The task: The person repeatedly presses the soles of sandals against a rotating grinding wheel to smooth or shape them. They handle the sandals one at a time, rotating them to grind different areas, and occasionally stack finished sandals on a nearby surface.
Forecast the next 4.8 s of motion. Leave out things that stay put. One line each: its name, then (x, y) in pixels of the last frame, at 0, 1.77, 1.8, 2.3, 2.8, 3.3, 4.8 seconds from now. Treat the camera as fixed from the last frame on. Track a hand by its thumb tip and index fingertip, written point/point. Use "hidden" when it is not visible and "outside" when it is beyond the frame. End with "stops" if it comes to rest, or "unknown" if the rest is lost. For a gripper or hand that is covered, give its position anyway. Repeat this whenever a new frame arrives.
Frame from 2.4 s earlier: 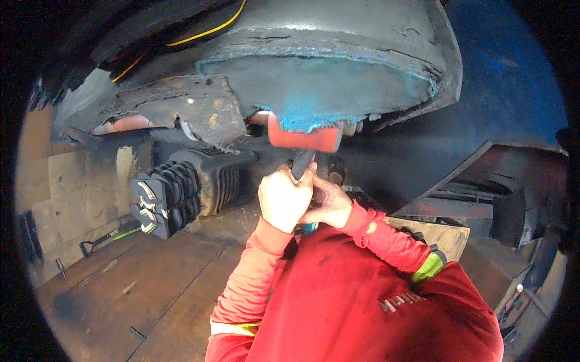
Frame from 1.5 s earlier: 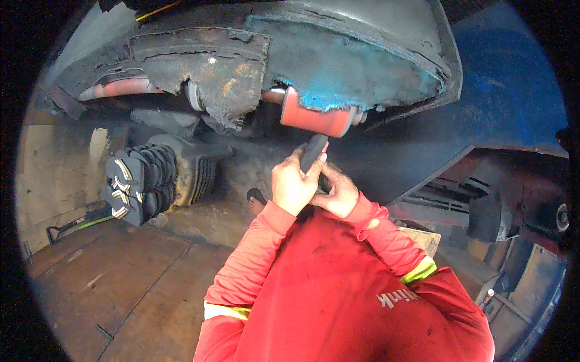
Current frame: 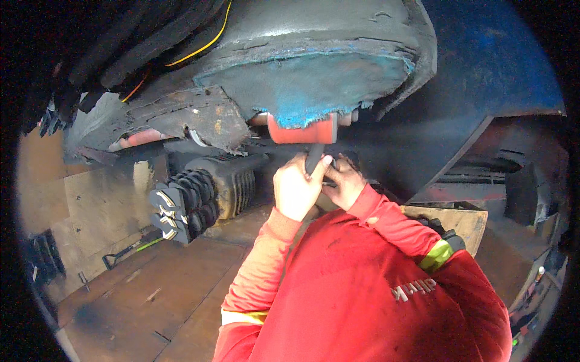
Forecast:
black sandal with teal straps: (317, 165) (327, 153) (326, 154) (296, 165) (313, 157) (314, 159) (307, 182)
left hand: (329, 161)/(315, 162) (325, 172)/(312, 161) (322, 174)/(309, 160) (290, 188)/(276, 170) (305, 169)/(296, 161) (305, 170)/(297, 166) (295, 219)/(284, 206)
right hand: (318, 190)/(313, 163) (335, 177)/(315, 162) (333, 180)/(317, 163) (318, 150)/(306, 147) (334, 147)/(319, 150) (334, 150)/(319, 150) (322, 170)/(312, 156)

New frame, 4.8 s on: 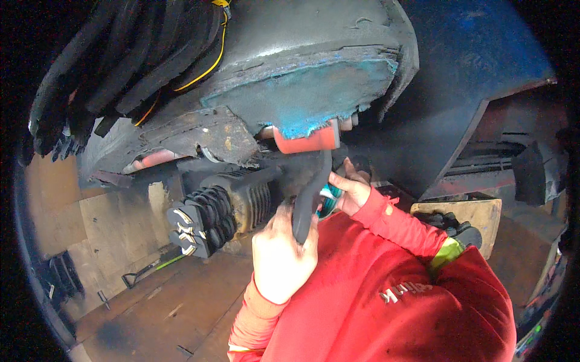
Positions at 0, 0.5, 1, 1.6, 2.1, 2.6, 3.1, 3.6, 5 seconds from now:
black sandal with teal straps: (317, 187) (318, 190) (314, 211) (316, 219) (320, 217) (314, 201) (332, 199) (328, 203) (295, 195)
left hand: (308, 223)/(296, 212) (312, 222)/(300, 207) (307, 252)/(300, 235) (306, 278)/(292, 253) (310, 275)/(297, 249) (316, 208)/(305, 194) (328, 179)/(324, 176) (328, 183)/(325, 172) (296, 169)/(290, 158)
right hand: (331, 176)/(320, 163) (335, 169)/(323, 156) (330, 184)/(333, 157) (327, 197)/(322, 160) (328, 193)/(326, 154) (321, 209)/(331, 159) (326, 213)/(339, 147) (325, 220)/(332, 151) (289, 220)/(275, 166)

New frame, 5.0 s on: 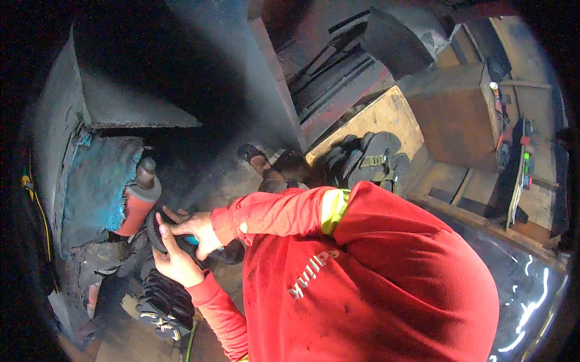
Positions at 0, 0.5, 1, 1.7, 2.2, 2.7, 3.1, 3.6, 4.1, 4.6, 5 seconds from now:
black sandal with teal straps: (186, 241) (200, 228) (209, 213) (195, 205) (211, 203) (193, 205) (189, 211) (190, 200) (190, 209) (190, 203) (188, 202)
left hand: (162, 226)/(157, 217) (173, 208)/(171, 208) (184, 198)/(182, 198) (186, 196)/(180, 196) (187, 180)/(185, 194) (186, 202)/(176, 199) (185, 205)/(177, 208) (190, 214)/(182, 208) (185, 203)/(181, 208) (186, 197)/(184, 201) (184, 195)/(183, 204)
right hand: (204, 260)/(158, 228) (210, 252)/(178, 219) (223, 232)/(191, 200) (218, 223)/(192, 203) (218, 218)/(199, 199) (222, 215)/(192, 202) (217, 234)/(192, 218) (226, 214)/(196, 207) (221, 227)/(188, 205) (221, 222)/(193, 197) (220, 216)/(185, 197)

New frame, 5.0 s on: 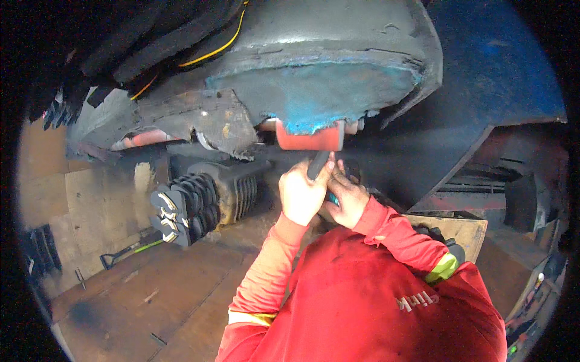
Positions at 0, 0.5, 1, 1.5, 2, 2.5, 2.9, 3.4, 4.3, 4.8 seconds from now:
black sandal with teal straps: (320, 168) (319, 169) (320, 171) (289, 214) (208, 266) hidden hidden hidden hidden hidden
left hand: (329, 163)/(314, 166) (328, 166)/(316, 165) (312, 195)/(299, 176) (253, 231)/(253, 215) (160, 319)/(151, 246) (66, 302)/(46, 262) unknown
right hand: (328, 201)/(323, 162) (325, 205)/(321, 169) (315, 212)/(303, 189) (340, 217)/(311, 195) (265, 261)/(186, 272) unknown

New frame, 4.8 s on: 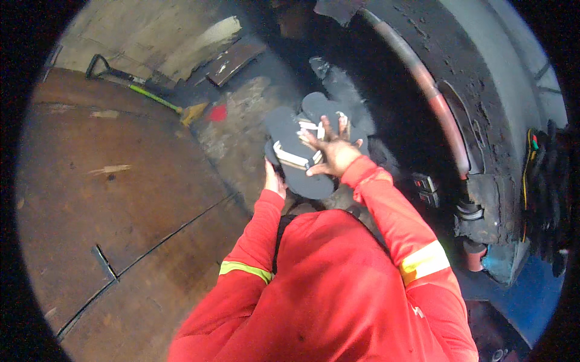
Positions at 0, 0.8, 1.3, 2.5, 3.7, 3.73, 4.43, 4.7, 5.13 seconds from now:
stack of black flip-flops with cream straps on top: (306, 149) (316, 141) (317, 139) (219, 7) (510, 16) hidden (504, 17) stops
left hand: (265, 156)/(277, 154) (303, 159)/(303, 149) (305, 155)/(304, 147) (220, 97)/(237, 83) (482, 1)/(479, 3) (483, 2)/(480, 4) (479, 6)/(471, 6) outside unknown
right hand: (311, 178)/(303, 135) (339, 154)/(333, 114) (340, 152)/(336, 114) unknown

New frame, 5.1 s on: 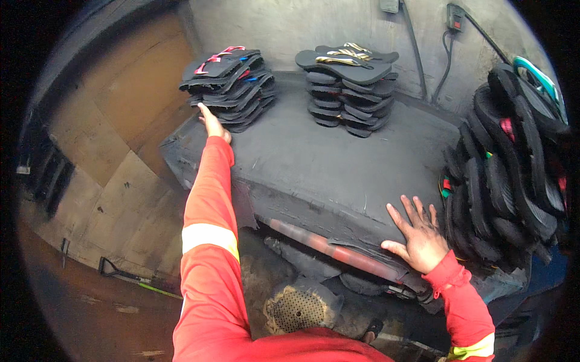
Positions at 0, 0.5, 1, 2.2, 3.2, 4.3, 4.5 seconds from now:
black sandal with teal straps: (536, 95) (536, 95) (536, 95) (536, 95) (504, 72) (271, 16) (272, 12)
small stack of black flip-flops with pink straps on top: (229, 89) (247, 78) (261, 69) (277, 77) (277, 77) hidden hidden
tall stack of thick black sandals: (507, 176) (507, 176) (507, 176) (507, 176) (492, 162) (282, 99) (280, 95)
left hand: (196, 106)/(205, 111) (213, 90)/(225, 94) (237, 80)/(237, 94) (456, 211)/(443, 198) (446, 194)/(433, 185) (206, 118)/(243, 124) (209, 116)/(247, 122)
right hand: (384, 248)/(392, 207) (386, 256)/(392, 211) (384, 256)/(391, 213) (537, 226)/(528, 217) (525, 198)/(505, 189) (373, 137)/(370, 134) (372, 132)/(372, 128)

